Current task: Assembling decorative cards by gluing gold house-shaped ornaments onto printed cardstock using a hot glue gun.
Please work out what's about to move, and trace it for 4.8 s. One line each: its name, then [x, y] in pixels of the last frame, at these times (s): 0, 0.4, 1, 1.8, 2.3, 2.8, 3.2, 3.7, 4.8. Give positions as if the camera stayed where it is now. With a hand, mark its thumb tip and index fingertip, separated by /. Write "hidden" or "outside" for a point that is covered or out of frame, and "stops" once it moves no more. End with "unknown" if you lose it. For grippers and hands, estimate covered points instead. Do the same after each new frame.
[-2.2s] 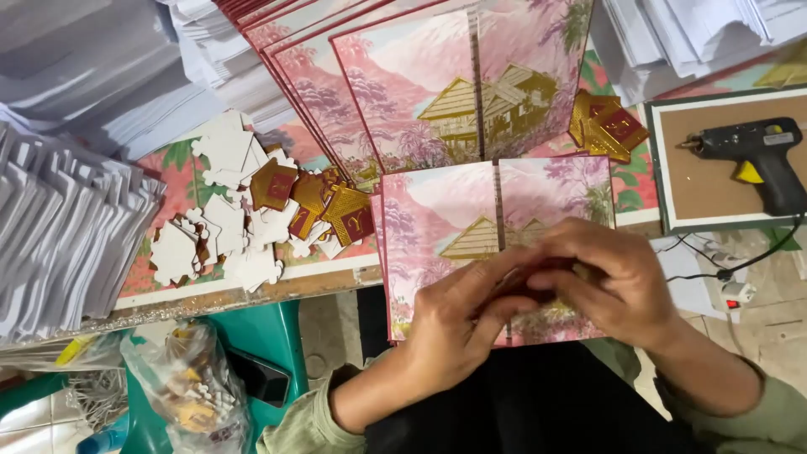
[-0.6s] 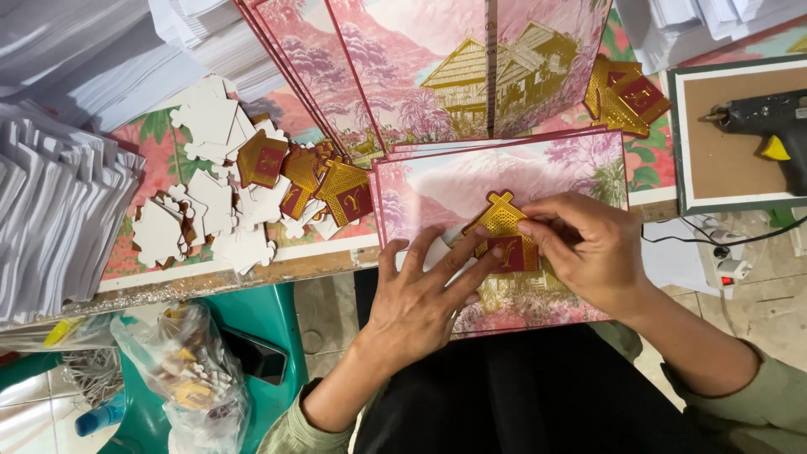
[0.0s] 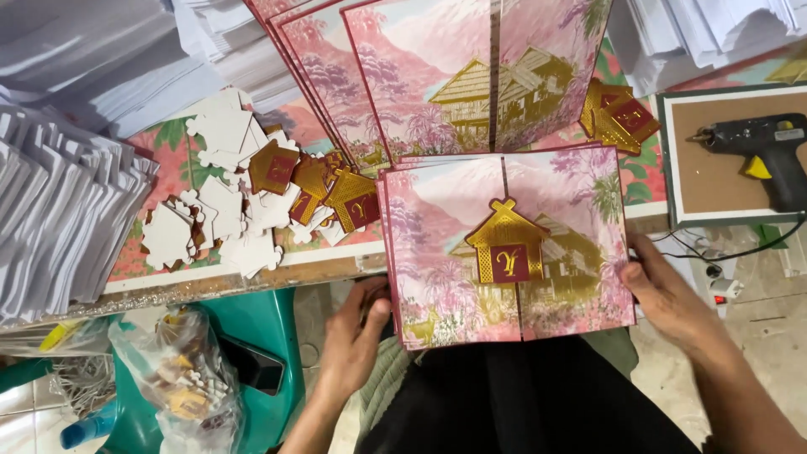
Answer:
black hot glue gun: [763, 145] [763, 145] [763, 145] [763, 145] [763, 145] [763, 145] [763, 145] [763, 145] [528, 177]
stack of pink printed cards: [507, 246] [527, 285] [562, 214] outside outside outside hidden hidden hidden
gold house ornament: [507, 245] [525, 305] [633, 307] outside hidden hidden hidden hidden hidden
pink printed folding card: [477, 78] [477, 78] [477, 78] [477, 78] [477, 78] [477, 78] [459, 79] [502, 207] [502, 207]
gold house ornament: hidden hidden hidden hidden hidden hidden [403, 282] [431, 245] [453, 268]
left hand: [383, 303]/[388, 282] [421, 348]/[406, 296] [433, 245]/[425, 203] [592, 323]/[562, 193] [412, 265]/[385, 208] [431, 264]/[423, 227] [404, 279]/[413, 268] [420, 248]/[420, 233] [470, 290]/[465, 282]
right hand: [634, 266]/[610, 250] [616, 334]/[619, 277] [691, 177]/[658, 122] outside unknown

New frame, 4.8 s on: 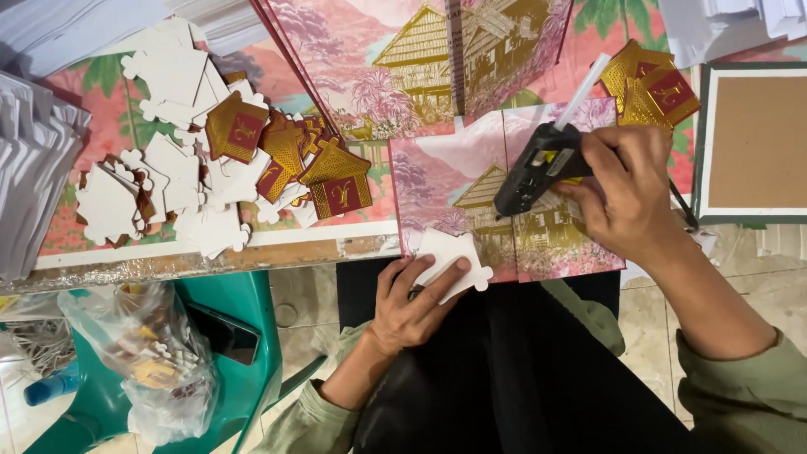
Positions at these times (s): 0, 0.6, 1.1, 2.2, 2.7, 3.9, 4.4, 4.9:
black hot glue gun: [545, 161] [558, 128] [800, 114] outside outside outside [802, 123] [792, 121]
gold house ornament: [449, 262] [450, 261] [467, 242] [512, 195] [509, 191] hidden hidden hidden
pink printed folding card: [429, 61] [429, 61] [429, 61] [429, 61] [429, 61] [509, 216] [501, 201] [501, 201]
left hand: [468, 288]/[462, 280] [466, 294]/[463, 286] [452, 271]/[440, 236] [502, 267]/[505, 202] [512, 306]/[513, 216] [497, 300]/[502, 265] [489, 292]/[486, 252] [485, 284]/[508, 262]
right hand: [565, 171]/[586, 149] [583, 130]/[603, 112] [798, 151]/[792, 159] [517, 182]/[525, 167] [530, 138]/[547, 119] [589, 105]/[611, 53] unknown

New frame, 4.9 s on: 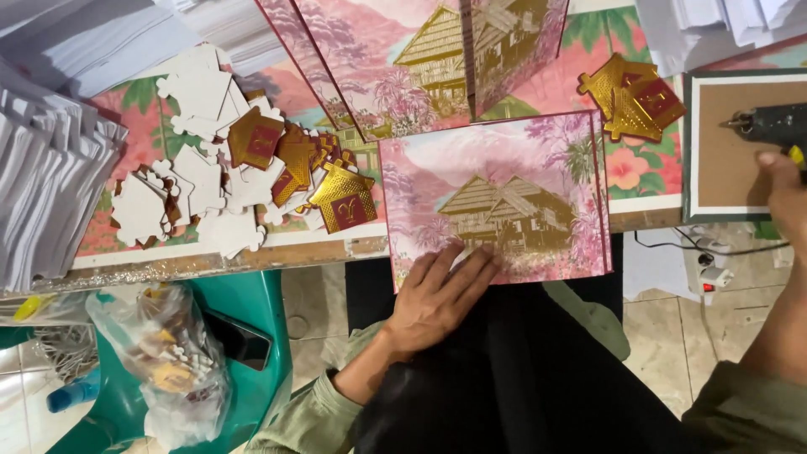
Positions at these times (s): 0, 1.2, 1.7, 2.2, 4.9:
black hot glue gun: [782, 126] [526, 157] [679, 116] [733, 142] [765, 141]
left hand: [477, 279]/[498, 258] [474, 274]/[494, 255] [385, 220]/[355, 183] [363, 213]/[349, 206] [489, 289]/[488, 269]
right hand: [770, 150]/[787, 150] [540, 157]/[561, 142] [656, 132]/[715, 100] unknown

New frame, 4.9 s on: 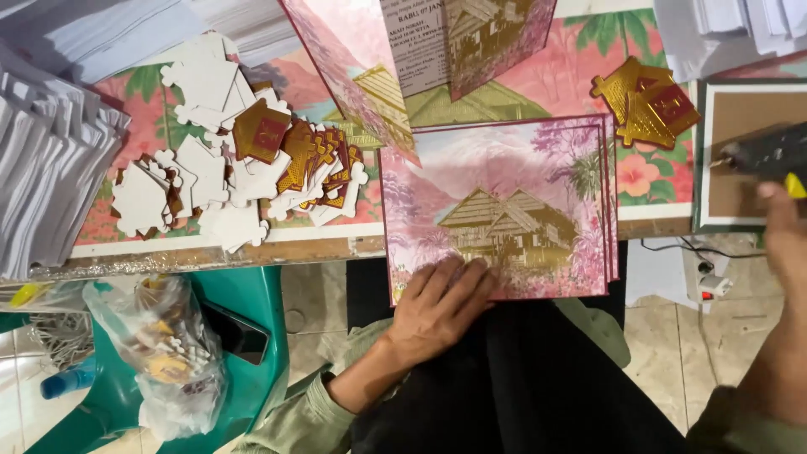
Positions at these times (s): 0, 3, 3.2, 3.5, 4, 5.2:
black hot glue gun: [775, 154] hidden [797, 161] stops
gold house ornament: [260, 131] hidden hidden [552, 214] [505, 218] [490, 220]
pink printed folding card: [422, 63] [422, 63] [422, 63] [422, 63] [422, 63] outside
left hand: [492, 294]/[492, 274] [234, 170]/[225, 148] [363, 211]/[360, 200] [459, 236]/[454, 199] [459, 229]/[463, 194] [479, 239]/[481, 209]

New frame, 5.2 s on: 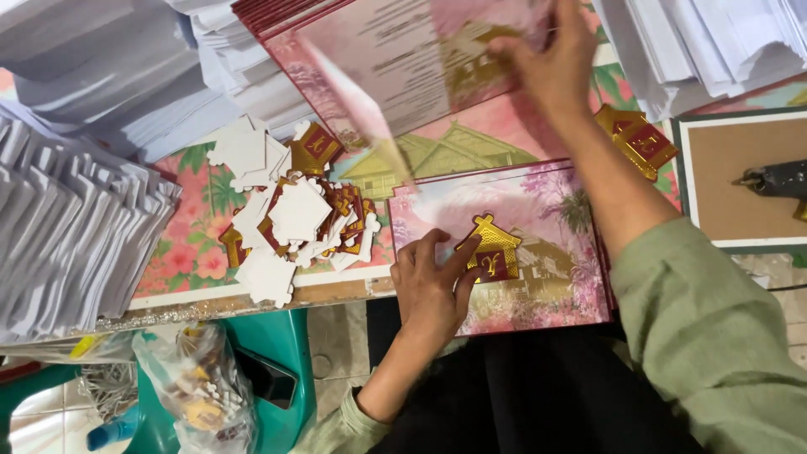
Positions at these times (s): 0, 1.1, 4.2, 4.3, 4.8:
black hot glue gun: [782, 182] hidden hidden hidden [750, 201]
pink printed folding card: [422, 69] [502, 250] stops
left hand: [478, 268]/[477, 240] [501, 332]/[497, 304] [295, 231]/[309, 214] [361, 256]/[390, 212] [455, 258]/[455, 230]

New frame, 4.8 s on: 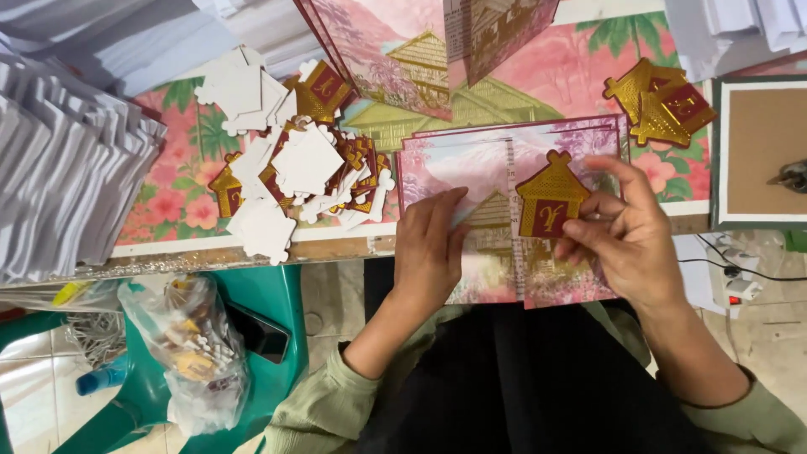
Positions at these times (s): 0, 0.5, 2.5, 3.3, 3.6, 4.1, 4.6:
black hot glue gun: [794, 177] [794, 177] outside [545, 167] [555, 168] [662, 163] [802, 156]
gold house ornament: [552, 199] [512, 217] hidden hidden hidden hidden hidden
gold house ornament: [322, 91] [322, 91] [322, 91] [322, 91] [322, 91] [334, 93] [371, 94]
left hand: [461, 223]/[463, 193] [493, 237]/[491, 201] [504, 306]/[510, 270] [496, 293]/[504, 271] [506, 303]/[506, 273] [366, 109]/[315, 93] [332, 136]/[324, 136]
right hand: [567, 226]/[588, 163] [529, 239]/[523, 203] [805, 193]/outside [576, 176]/[589, 160] [617, 172]/[601, 156] unknown

